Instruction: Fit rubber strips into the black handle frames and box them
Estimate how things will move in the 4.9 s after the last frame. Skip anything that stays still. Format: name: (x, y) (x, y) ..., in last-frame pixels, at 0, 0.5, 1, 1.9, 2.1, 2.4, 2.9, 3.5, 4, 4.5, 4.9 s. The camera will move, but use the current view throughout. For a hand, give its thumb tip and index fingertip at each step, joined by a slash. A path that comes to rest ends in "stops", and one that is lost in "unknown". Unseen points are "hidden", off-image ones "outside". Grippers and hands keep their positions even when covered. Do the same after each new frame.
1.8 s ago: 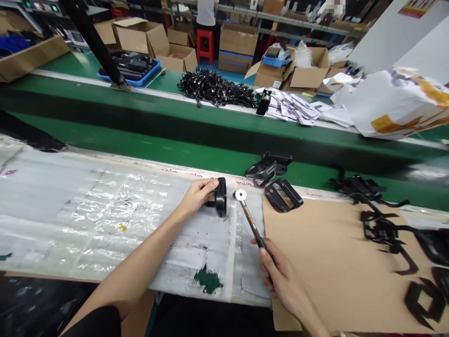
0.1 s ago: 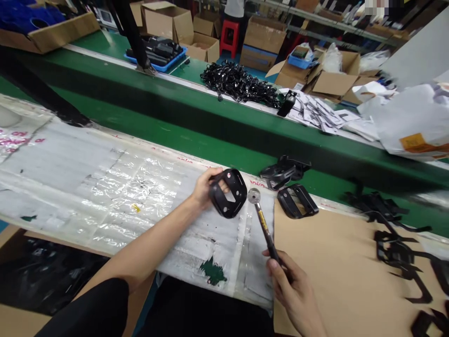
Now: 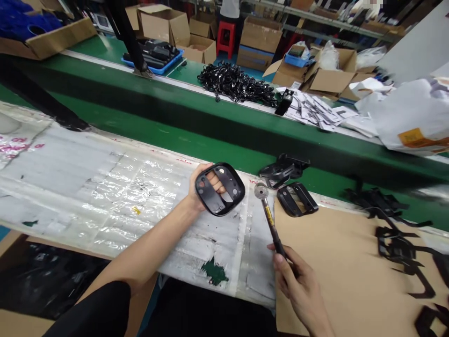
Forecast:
small mallet with black grip: (274, 232) (264, 225) (258, 216) (265, 224) stops
black plastic handle frame: (220, 189) (210, 181) (227, 179) (245, 202) (250, 208) (248, 213) (243, 196) (241, 209) (239, 208) (239, 218) (253, 210)
left hand: (213, 159)/(203, 181) (204, 155)/(197, 178) (212, 164)/(209, 178) (252, 205)/(253, 182) (256, 211)/(252, 186) (255, 211)/(249, 191) (247, 203)/(242, 177) (241, 179)/(236, 192) (234, 194)/(226, 198) (233, 202)/(220, 209) (241, 184)/(230, 199)
right hand: (274, 254)/(266, 248) (267, 235)/(263, 227) (263, 219)/(257, 214) (259, 192)/(256, 189) (260, 195)/(253, 187) (258, 198)/(249, 190) (248, 199)/(248, 195) (252, 197)/(249, 193) (252, 201)/(255, 206) (250, 207)/(261, 219) (270, 194)/(262, 206)

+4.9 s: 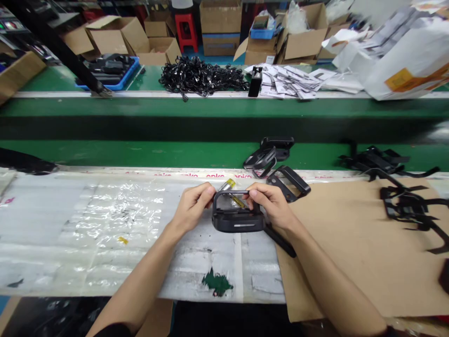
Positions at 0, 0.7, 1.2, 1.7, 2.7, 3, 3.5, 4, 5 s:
black plastic handle frame: (237, 212) (238, 226) (243, 218) (235, 234) (227, 328) (229, 305) (231, 232) (232, 258) (228, 303)
left hand: (216, 188)/(212, 206) (233, 193)/(230, 214) (247, 213)/(245, 203) (241, 256)/(231, 227) outside/(236, 307) (232, 304)/(231, 261) (219, 194)/(232, 200) (242, 308)/(246, 238) outside/(243, 292)
right hand: (249, 190)/(248, 204) (235, 206)/(229, 200) (242, 199)/(231, 190) (240, 213)/(241, 221) (253, 293)/outside (255, 301)/(246, 295) (259, 255)/(252, 226) (246, 266)/(260, 259) (249, 334)/(244, 330)

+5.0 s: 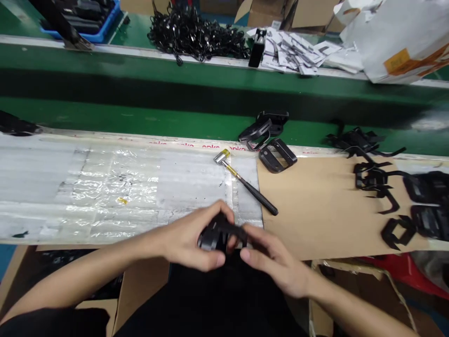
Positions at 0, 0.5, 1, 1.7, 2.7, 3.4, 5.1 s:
black plastic handle frame: (221, 237) (227, 180) (246, 165) (209, 151) (223, 169) (233, 181) (253, 187)
left hand: (224, 268)/(233, 230) (199, 139)/(218, 155) (239, 199)/(237, 185) (226, 170)/(220, 167) (217, 175)/(225, 151) (238, 205)/(237, 156) (237, 215)/(231, 162)
right hand: (237, 252)/(232, 254) (227, 165)/(223, 163) (239, 153)/(235, 160) (230, 169)/(227, 168) (238, 160)/(233, 166) (241, 165)/(230, 161) unknown

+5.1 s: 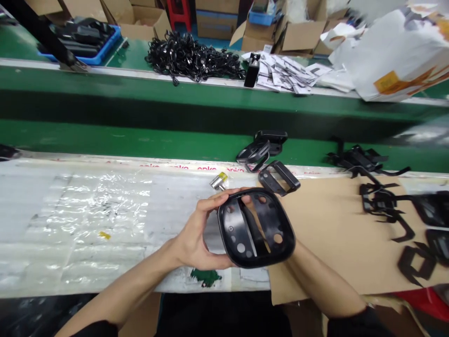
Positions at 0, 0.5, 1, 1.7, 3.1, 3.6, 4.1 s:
black plastic handle frame: (255, 227) (326, 331) (361, 297) hidden hidden hidden hidden
black plastic handle frame: (279, 178) (279, 178) (279, 178) (279, 178) (220, 194) (215, 186) (225, 188)
black U-shaped rubber strip: hidden hidden hidden hidden (310, 163) (274, 166) (267, 173)
left hand: (237, 261)/(229, 199) (212, 197)/(212, 191) (214, 195)/(210, 188) (220, 198)/(219, 197) (224, 194)/(225, 189) (225, 184)/(221, 176) (224, 184)/(230, 183)

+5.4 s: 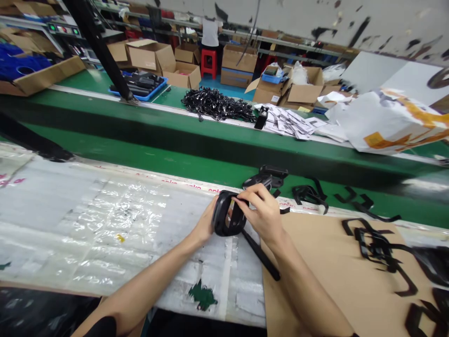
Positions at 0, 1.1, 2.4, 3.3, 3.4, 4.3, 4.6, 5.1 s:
black plastic handle frame: (229, 213) (229, 214) (239, 217) (231, 216) (232, 216) (236, 215) stops
black U-shaped rubber strip: (233, 198) (223, 195) (228, 202) hidden hidden (221, 208) (219, 210) (215, 214)
left hand: (228, 207)/(228, 205) (214, 189)/(225, 207) (226, 206)/(230, 201) (229, 205)/(229, 204) (229, 204)/(228, 203) (227, 200)/(228, 198) (218, 192)/(226, 202) (218, 193)/(220, 206)
right hand: (237, 197)/(234, 200) (239, 192)/(236, 190) (242, 192)/(238, 194) (241, 194)/(235, 198) (242, 193)/(236, 196) (243, 192)/(238, 193) stops

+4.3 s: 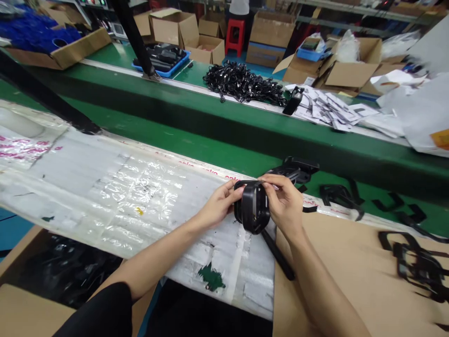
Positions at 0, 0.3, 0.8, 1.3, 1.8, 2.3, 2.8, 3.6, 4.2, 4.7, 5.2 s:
black plastic handle frame: (253, 206) (256, 207) (252, 209) (255, 208) (262, 208) (268, 205) (251, 214) (256, 219) (251, 212) (245, 211) (244, 209)
black U-shaped rubber strip: (239, 197) (237, 199) (233, 202) (235, 201) (238, 200) (249, 192) (249, 188) (236, 204) (233, 202) hidden hidden
left hand: (248, 190)/(248, 187) (239, 179)/(246, 191) (238, 180)/(239, 194) (235, 176)/(241, 201) (240, 188)/(246, 200) (257, 209)/(264, 205) (252, 207)/(256, 206) (232, 180)/(250, 199) (239, 186)/(244, 195) (243, 188)/(241, 191) (244, 190)/(238, 194)
right hand: (266, 183)/(261, 183) (267, 184)/(263, 182) (264, 184)/(259, 182) (267, 183)/(263, 181) (272, 181)/(271, 179) (286, 179)/(283, 177) (271, 195)/(271, 193) (271, 187)/(269, 187) (256, 189)/(253, 181) (233, 213)/(252, 181) (230, 213)/(251, 185)

